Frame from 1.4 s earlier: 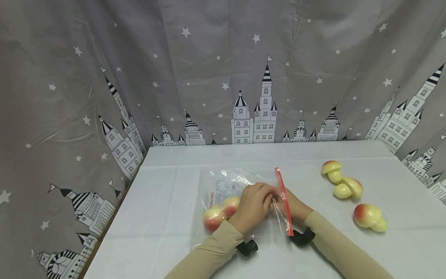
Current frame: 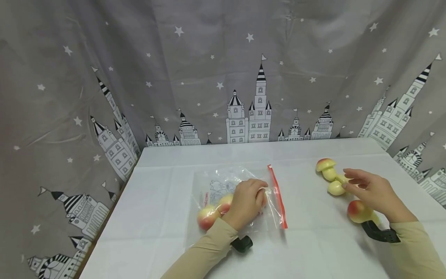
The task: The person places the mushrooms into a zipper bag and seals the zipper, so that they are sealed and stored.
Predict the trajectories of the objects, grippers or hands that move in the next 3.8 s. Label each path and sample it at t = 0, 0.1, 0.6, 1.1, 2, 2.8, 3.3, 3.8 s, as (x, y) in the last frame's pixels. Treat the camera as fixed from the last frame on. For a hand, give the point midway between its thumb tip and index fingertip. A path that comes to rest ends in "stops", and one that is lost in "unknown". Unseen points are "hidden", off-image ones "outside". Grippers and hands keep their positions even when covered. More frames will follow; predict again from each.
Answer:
yellow and red toy mushroom: (339, 186) (339, 186) (339, 186) (341, 185) (343, 183) (326, 176) (298, 179) (287, 183)
right hand: (333, 178) (336, 177) (338, 173) (335, 178) (336, 177) (316, 171) (290, 173) (278, 178)

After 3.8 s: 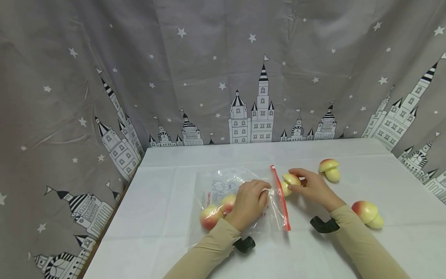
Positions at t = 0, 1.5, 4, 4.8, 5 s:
yellow and red toy mushroom: (289, 184) (272, 187) (234, 192) stops
right hand: (280, 178) (262, 184) (254, 190) (312, 179) (332, 182)

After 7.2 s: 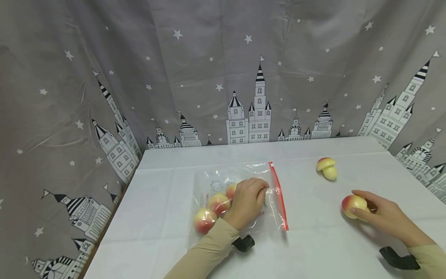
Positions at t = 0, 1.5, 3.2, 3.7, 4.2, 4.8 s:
yellow and red toy mushroom: (355, 208) (276, 194) hidden (234, 181) stops
right hand: (341, 200) (265, 192) unknown

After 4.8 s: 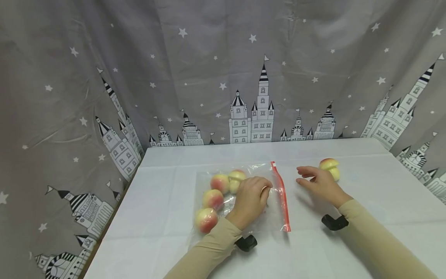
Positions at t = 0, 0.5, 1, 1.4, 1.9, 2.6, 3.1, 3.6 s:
yellow and red toy mushroom: (330, 168) (330, 168) (330, 168) (330, 169) (330, 168) (330, 168) (316, 173) (296, 183)
right hand: (288, 174) (312, 167) (323, 162) (324, 163) (323, 166) (323, 166) (307, 172) (288, 182)

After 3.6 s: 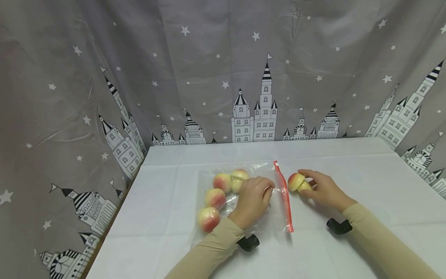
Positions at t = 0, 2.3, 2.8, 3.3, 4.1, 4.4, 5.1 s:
yellow and red toy mushroom: (299, 184) hidden (231, 197) stops

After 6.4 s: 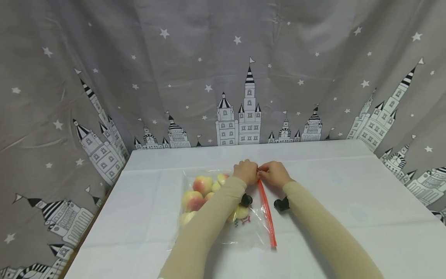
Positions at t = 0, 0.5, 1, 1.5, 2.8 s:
right hand: (250, 171) (249, 172) (249, 173) (249, 174) (253, 182)

